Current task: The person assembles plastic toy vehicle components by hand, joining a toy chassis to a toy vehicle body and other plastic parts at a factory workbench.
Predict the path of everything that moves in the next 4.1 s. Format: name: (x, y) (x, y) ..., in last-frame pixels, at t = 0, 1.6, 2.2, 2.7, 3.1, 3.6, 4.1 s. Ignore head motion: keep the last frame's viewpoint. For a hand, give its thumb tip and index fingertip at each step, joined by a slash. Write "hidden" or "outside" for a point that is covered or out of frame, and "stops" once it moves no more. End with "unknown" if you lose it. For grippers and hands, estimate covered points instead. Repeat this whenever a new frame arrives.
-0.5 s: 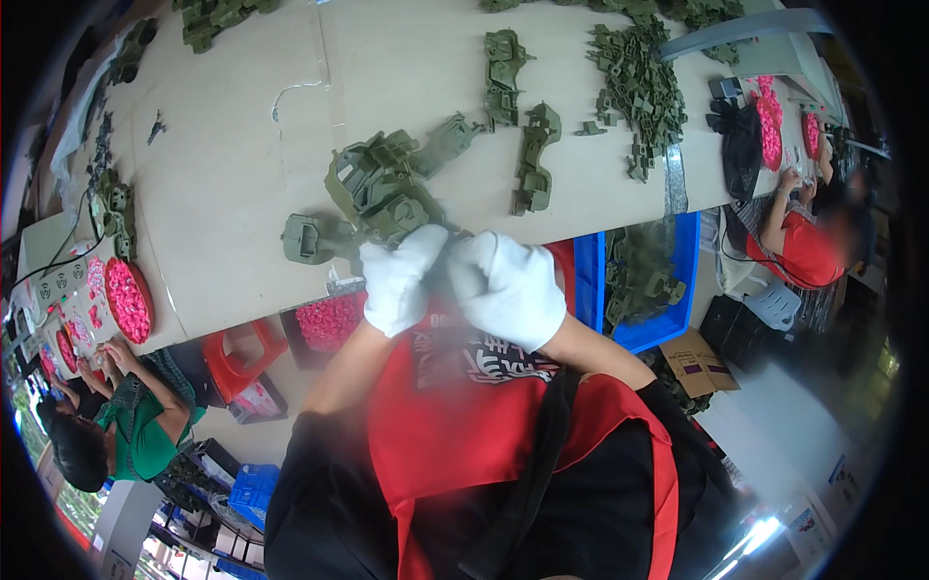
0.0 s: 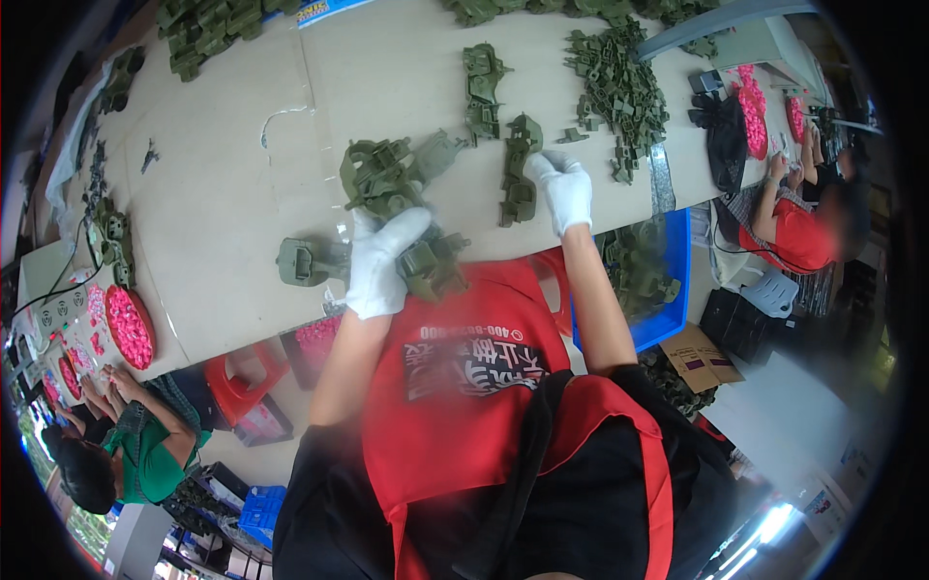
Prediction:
olive green toy vehicle body: (402, 215) (399, 201) (366, 198) (426, 260) (452, 278) (457, 247) (412, 278)
long olive green toy chassis panel: (520, 170) (411, 185) hidden hidden hidden hidden hidden
left hand: (415, 216)/(404, 185) (414, 206)/(403, 147) (342, 187)/(364, 145) (426, 295)/(397, 227) (468, 319)/(437, 267) (424, 289)/(380, 215) (426, 309)/(406, 255)
right hand: (533, 154)/(533, 156) (423, 167)/(406, 149) (393, 184)/(383, 134) (470, 297)/(436, 220) (474, 310)/(447, 249) (509, 225)/(497, 188) (415, 305)/(415, 250)

